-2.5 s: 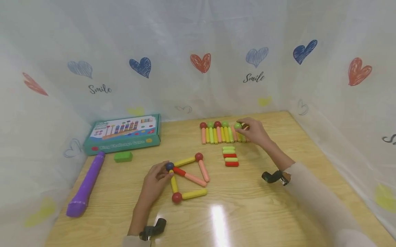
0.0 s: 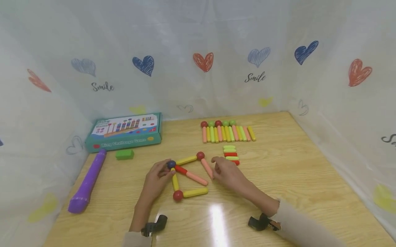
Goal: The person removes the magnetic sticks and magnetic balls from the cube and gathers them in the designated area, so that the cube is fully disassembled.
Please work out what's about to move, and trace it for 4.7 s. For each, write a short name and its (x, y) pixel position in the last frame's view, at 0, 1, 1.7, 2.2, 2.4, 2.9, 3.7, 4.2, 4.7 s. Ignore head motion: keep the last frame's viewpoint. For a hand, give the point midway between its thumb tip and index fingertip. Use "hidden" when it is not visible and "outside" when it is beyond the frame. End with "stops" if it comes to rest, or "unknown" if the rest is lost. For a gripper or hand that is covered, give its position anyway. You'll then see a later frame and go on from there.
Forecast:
long pink magnetic stick: (207, 168) (219, 156) (256, 129) (257, 132) stops
long pink magnetic stick: (197, 178) (197, 178) (197, 178) (197, 178) (197, 178) (197, 178) (197, 176) (200, 177) (223, 158)
right hand: (209, 169) (221, 162) (258, 132) (259, 134) (257, 137) (250, 139) (201, 180) (201, 181) (225, 163)

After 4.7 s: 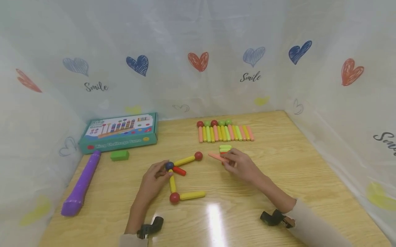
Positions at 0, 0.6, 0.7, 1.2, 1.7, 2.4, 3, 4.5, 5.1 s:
long pink magnetic stick: (218, 158) (241, 135) (245, 133) (255, 130) stops
long yellow magnetic stick: (192, 196) (192, 196) (192, 196) (192, 196) (192, 196) (192, 196) (192, 196) (219, 160) (233, 147)
right hand: (221, 163) (245, 139) (248, 137) (258, 133) (255, 135) (215, 170) (196, 197) (224, 165) (237, 151)

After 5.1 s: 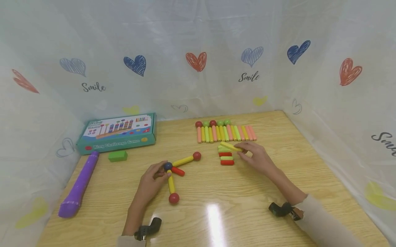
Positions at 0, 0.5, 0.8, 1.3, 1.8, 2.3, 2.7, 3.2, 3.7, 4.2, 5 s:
long yellow magnetic stick: (231, 147) (243, 138) (250, 133) (258, 128) (256, 131) stops
red magnetic ball: (197, 156) (197, 156) (197, 156) (197, 156) (197, 156) (197, 156) (196, 156) (198, 159) (200, 159) (225, 128) (235, 121)
right hand: (236, 151) (247, 142) (253, 137) (261, 132) (258, 136) (231, 146) (194, 157) (191, 163) (193, 161) (221, 130) (233, 120)

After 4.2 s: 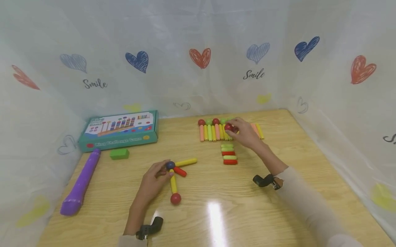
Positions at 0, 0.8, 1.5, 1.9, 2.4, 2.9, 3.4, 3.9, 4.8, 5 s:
red magnetic ball: (229, 128) (238, 120) stops
long yellow magnetic stick: (186, 162) (186, 162) (186, 162) (186, 162) (186, 163) (184, 164) (190, 160) (218, 145) (258, 131) (266, 129)
right hand: (224, 129) (237, 118) (237, 119) (226, 125) (192, 161) (187, 164) (193, 161) (220, 148) (259, 134) (267, 130)

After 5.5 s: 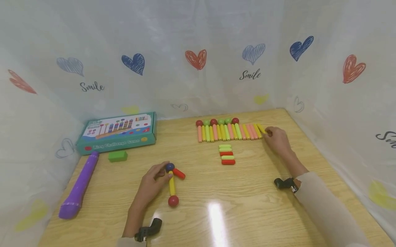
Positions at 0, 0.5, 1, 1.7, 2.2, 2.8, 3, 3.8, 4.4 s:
short red magnetic stick: (179, 174) (179, 174) (179, 174) (178, 171) (186, 175) (214, 173) (221, 173) (226, 169) (230, 166)
red magnetic ball: (173, 201) (173, 201) (173, 201) (173, 201) (173, 201) (173, 201) (173, 201) (176, 203) (192, 201)
long yellow magnetic stick: (172, 184) (172, 184) (172, 184) (172, 184) (172, 184) (172, 184) (172, 184) (174, 185) (183, 186)
right hand: (265, 133) (251, 136) (198, 167) (177, 174) (183, 177) (214, 176) (222, 175) (218, 175) (189, 190)

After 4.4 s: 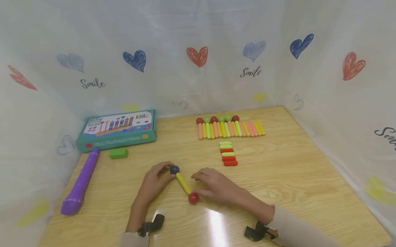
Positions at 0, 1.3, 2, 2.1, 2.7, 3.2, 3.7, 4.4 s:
red magnetic ball: (194, 198) (206, 171) (243, 114) (244, 113) (242, 117) stops
long yellow magnetic stick: (184, 183) (190, 172) stops
right hand: (191, 187) (200, 175) (240, 115) (242, 114) (241, 117) (241, 115) (223, 131) (194, 171)

